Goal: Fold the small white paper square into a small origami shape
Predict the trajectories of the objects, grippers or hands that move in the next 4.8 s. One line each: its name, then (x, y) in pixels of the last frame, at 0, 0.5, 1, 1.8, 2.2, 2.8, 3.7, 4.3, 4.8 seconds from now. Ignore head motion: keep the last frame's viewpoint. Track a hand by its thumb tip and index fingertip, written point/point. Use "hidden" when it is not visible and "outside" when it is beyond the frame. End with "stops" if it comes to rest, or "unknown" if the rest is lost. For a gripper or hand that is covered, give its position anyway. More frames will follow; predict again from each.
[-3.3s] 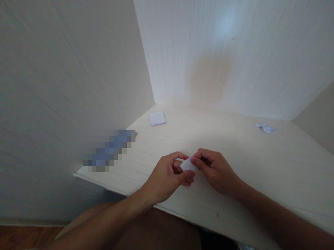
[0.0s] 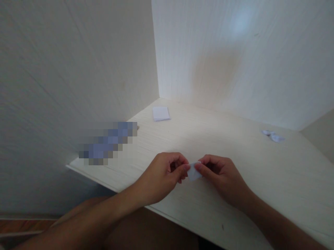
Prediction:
small folded white paper: (194, 172) (197, 164) (195, 160) (198, 160) (199, 162) (204, 174) (206, 181) (198, 170) (200, 165)
left hand: (192, 165)/(189, 174) (198, 168)/(193, 178) (197, 165)/(191, 175) (200, 162)/(193, 174) (201, 166)/(194, 173) (205, 178)/(207, 168) (208, 179)/(199, 170) (200, 169)/(193, 160) (196, 166)/(196, 160)
right hand: (196, 166)/(196, 174) (200, 160)/(200, 168) (197, 163)/(201, 171) (202, 159)/(203, 168) (203, 162)/(203, 167) (203, 175)/(205, 168) (204, 178)/(201, 172) (199, 165)/(194, 158) (196, 174)/(194, 161)

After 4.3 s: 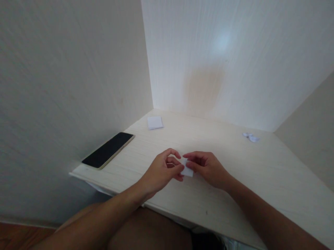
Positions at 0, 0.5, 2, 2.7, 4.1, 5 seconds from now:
small folded white paper: (186, 167) (187, 163) (179, 173) (180, 174) (180, 171) (179, 170)
left hand: (187, 166)/(182, 160) (184, 164)/(185, 160) (170, 176)/(179, 178) (176, 176)/(181, 178) (180, 166)/(184, 168) (168, 170)/(178, 168)
right hand: (186, 163)/(183, 158) (185, 171)/(182, 161) (180, 179)/(178, 180) (182, 177)/(180, 180) (187, 171)/(182, 172) (186, 171)/(181, 173)

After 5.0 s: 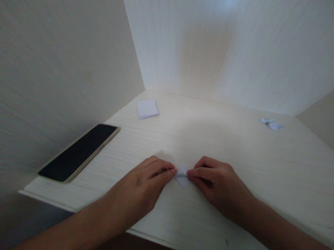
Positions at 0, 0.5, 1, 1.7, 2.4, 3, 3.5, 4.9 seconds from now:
small folded white paper: (182, 178) (184, 177) (185, 178) (184, 177) (184, 185) (185, 206) (172, 235) (172, 224)
left hand: (167, 180)/(181, 175) (174, 182)/(186, 176) (174, 185)/(185, 175) (166, 195)/(181, 174) (178, 194)/(189, 187) outside/(185, 209) outside/(177, 235) (169, 230)/(173, 211)
right hand: (192, 177)/(185, 179) (193, 178)/(185, 180) (197, 187)/(188, 183) (199, 195)/(188, 177) (202, 199)/(187, 186) (193, 239)/(190, 196) (175, 248)/(172, 218) (175, 231)/(175, 209)

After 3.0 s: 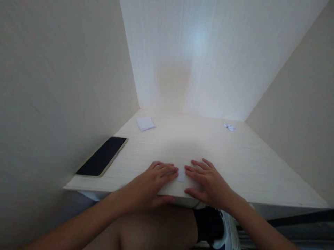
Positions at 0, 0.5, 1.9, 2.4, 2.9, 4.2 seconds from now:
small folded white paper: (182, 176) (176, 190) (176, 174) (178, 179) (178, 189) (174, 198)
left hand: (171, 201)/(182, 176) (173, 200)/(179, 189) (176, 174)/(176, 170) (176, 176)/(179, 174) (174, 187)/(176, 184) (170, 194)/(174, 193)
right hand: (188, 192)/(184, 171) (179, 197)/(175, 183) (179, 174)/(177, 169) (182, 179)/(179, 174) (181, 201)/(181, 185) (180, 195)/(179, 197)

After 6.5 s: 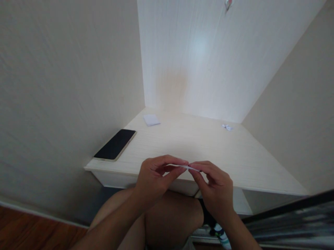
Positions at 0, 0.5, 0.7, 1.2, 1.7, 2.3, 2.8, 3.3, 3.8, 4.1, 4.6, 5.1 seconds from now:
left hand: (186, 169)/(187, 164) (187, 172)/(186, 160) (186, 172)/(186, 159) (186, 170)/(185, 157) (186, 171)/(184, 155) (185, 167)/(182, 153) (185, 168)/(184, 155) (185, 169)/(185, 159) (185, 169)/(184, 165) (185, 167)/(185, 159) (184, 166)/(178, 156) (183, 165)/(176, 151)
right hand: (192, 172)/(189, 169) (193, 175)/(189, 172) (189, 177)/(189, 173) (190, 173)/(188, 173) (191, 174)/(188, 172) (190, 169)/(187, 171) (192, 171)/(186, 171) (192, 172)/(186, 172) (190, 170)/(186, 173) (190, 168)/(186, 170) (189, 165)/(187, 169) (190, 165)/(189, 170)

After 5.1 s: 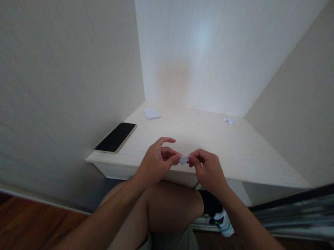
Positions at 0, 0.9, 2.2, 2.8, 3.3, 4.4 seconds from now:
small folded white paper: (184, 160) outside hidden (190, 198) (182, 205) (172, 197)
left hand: (183, 158)/(176, 144) outside unknown
right hand: (190, 158)/(188, 163) outside unknown

